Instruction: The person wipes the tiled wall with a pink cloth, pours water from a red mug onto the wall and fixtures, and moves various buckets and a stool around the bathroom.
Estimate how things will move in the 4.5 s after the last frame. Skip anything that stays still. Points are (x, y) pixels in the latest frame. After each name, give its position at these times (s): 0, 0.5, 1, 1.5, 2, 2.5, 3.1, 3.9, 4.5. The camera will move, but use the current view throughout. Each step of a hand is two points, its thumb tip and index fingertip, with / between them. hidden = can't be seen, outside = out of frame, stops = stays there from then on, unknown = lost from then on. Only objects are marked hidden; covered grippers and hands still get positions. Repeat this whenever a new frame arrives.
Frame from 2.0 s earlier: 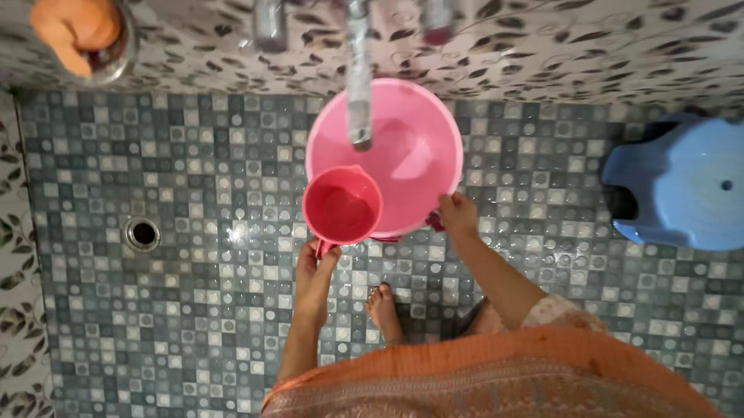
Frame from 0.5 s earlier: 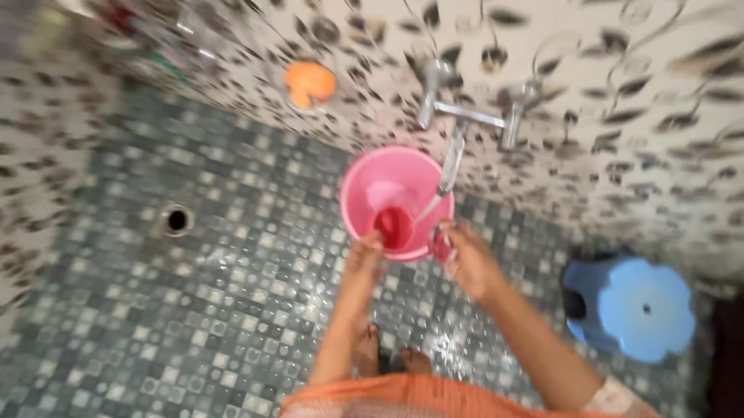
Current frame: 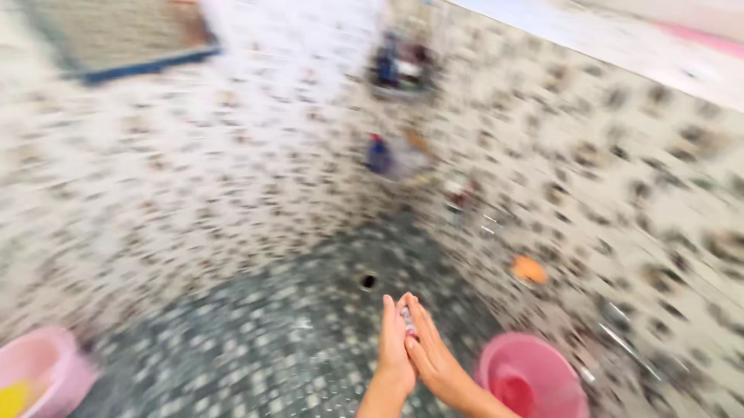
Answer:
pink cloth: (408, 320) (252, 293) (126, 233) (61, 169) outside outside outside (19, 46) outside
left hand: (389, 302)/(415, 295) (79, 400)/(102, 380) outside outside outside outside outside outside outside
right hand: (413, 331)/(416, 294) (255, 272)/(245, 286) (125, 218)/(125, 223) (59, 162)/(59, 160) outside outside/(3, 28) (7, 66)/(3, 35) (16, 69)/(1, 22) outside

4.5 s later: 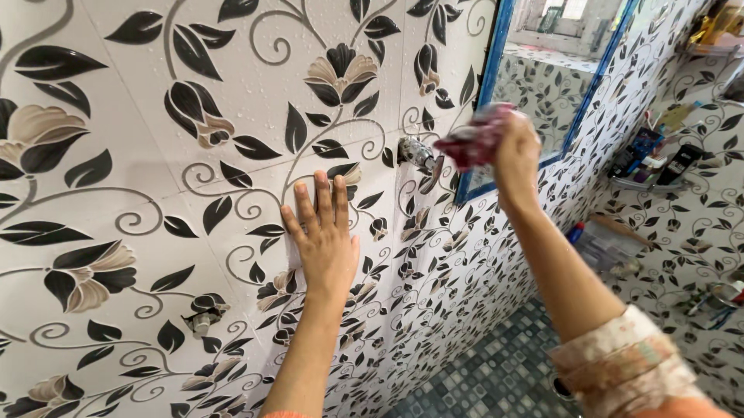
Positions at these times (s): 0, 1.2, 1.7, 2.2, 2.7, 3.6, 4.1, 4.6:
pink cloth: (474, 137) (423, 189) (418, 233) (434, 176) (421, 142) (428, 158) (399, 157) (445, 180)
left hand: (358, 237)/(337, 178) (360, 238)/(333, 181) (423, 239)/(413, 223) (363, 208)/(352, 143) (361, 214)/(350, 147) (363, 215)/(351, 148) (365, 215)/(346, 151) (364, 222)/(346, 152)
right hand: (515, 111)/(487, 120) (436, 179)/(437, 146) (424, 231)/(413, 213) (433, 177)/(435, 169) (422, 146)/(436, 136) (408, 158)/(427, 172) (392, 162)/(412, 158) (453, 161)/(443, 145)

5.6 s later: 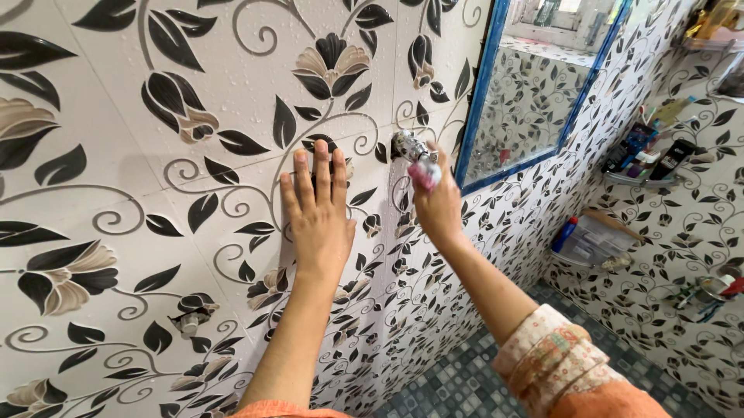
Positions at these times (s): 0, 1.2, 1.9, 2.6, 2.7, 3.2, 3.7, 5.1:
pink cloth: (424, 174) (436, 151) (437, 143) (447, 147) (447, 149) (427, 173) (423, 177) (417, 153)
right hand: (417, 170)/(431, 145) (416, 161)/(428, 154) (403, 156)/(411, 156) (411, 161)/(426, 153) (399, 159)/(418, 154) (433, 160)/(430, 157) (421, 164)/(436, 142) (397, 149)/(406, 172)

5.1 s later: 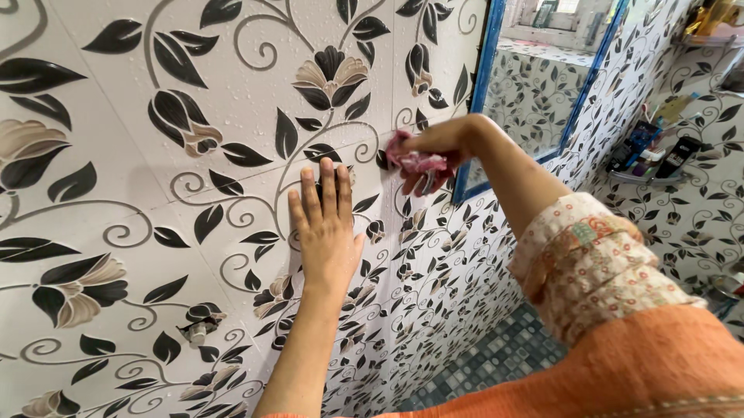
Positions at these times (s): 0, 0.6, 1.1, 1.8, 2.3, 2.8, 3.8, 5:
pink cloth: (418, 163) (403, 166) (419, 162) (441, 157) (441, 145) (427, 187) (424, 168) (402, 183)
right hand: (399, 158)/(408, 181) (414, 164)/(425, 164) (405, 169)/(422, 167) (407, 173)/(419, 170) (433, 129)/(429, 156) (422, 172)/(431, 146) (397, 150)/(401, 174) (408, 186)/(424, 158)

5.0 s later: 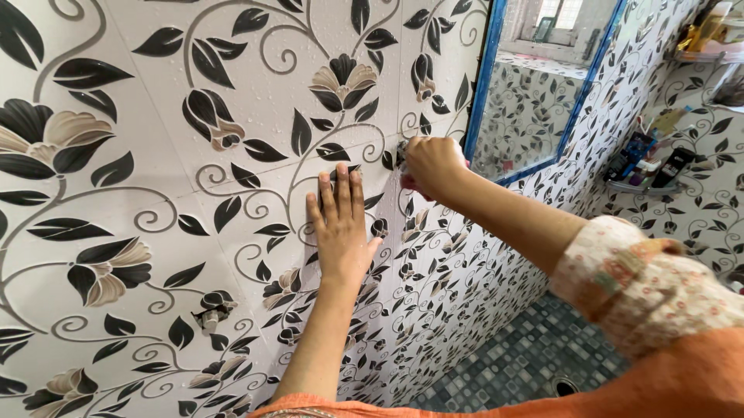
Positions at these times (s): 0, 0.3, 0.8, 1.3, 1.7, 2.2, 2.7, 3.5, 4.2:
pink cloth: (410, 181) (418, 164) (519, 236) (614, 381) outside outside outside hidden hidden
left hand: (382, 241)/(353, 170) (380, 241)/(352, 171) (410, 224)/(380, 185) (497, 301)/(466, 283) outside outside outside outside outside
right hand: (416, 184)/(431, 158) (429, 177)/(425, 181) (542, 210)/(518, 223) (625, 360)/(611, 365) outside outside outside outside outside

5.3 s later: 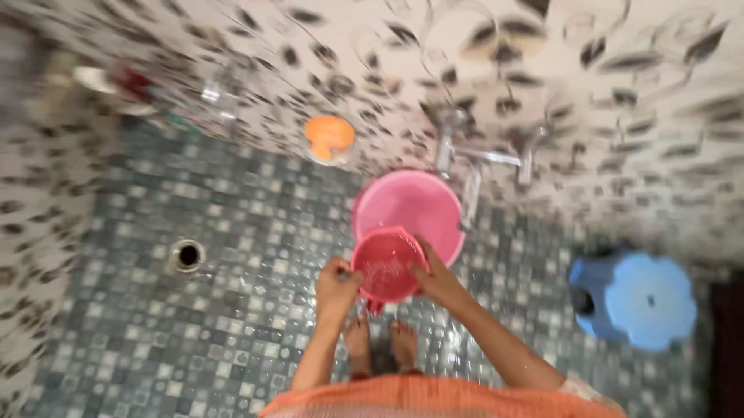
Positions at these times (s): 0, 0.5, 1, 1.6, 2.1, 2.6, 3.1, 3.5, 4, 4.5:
red plastic mug: (387, 266) (185, 294) outside outside hidden outside outside outside outside outside
left hand: (360, 277)/(352, 273) (141, 373)/(127, 347) outside unknown
right hand: (412, 264)/(419, 238) (202, 296)/(189, 261) outside outside unknown

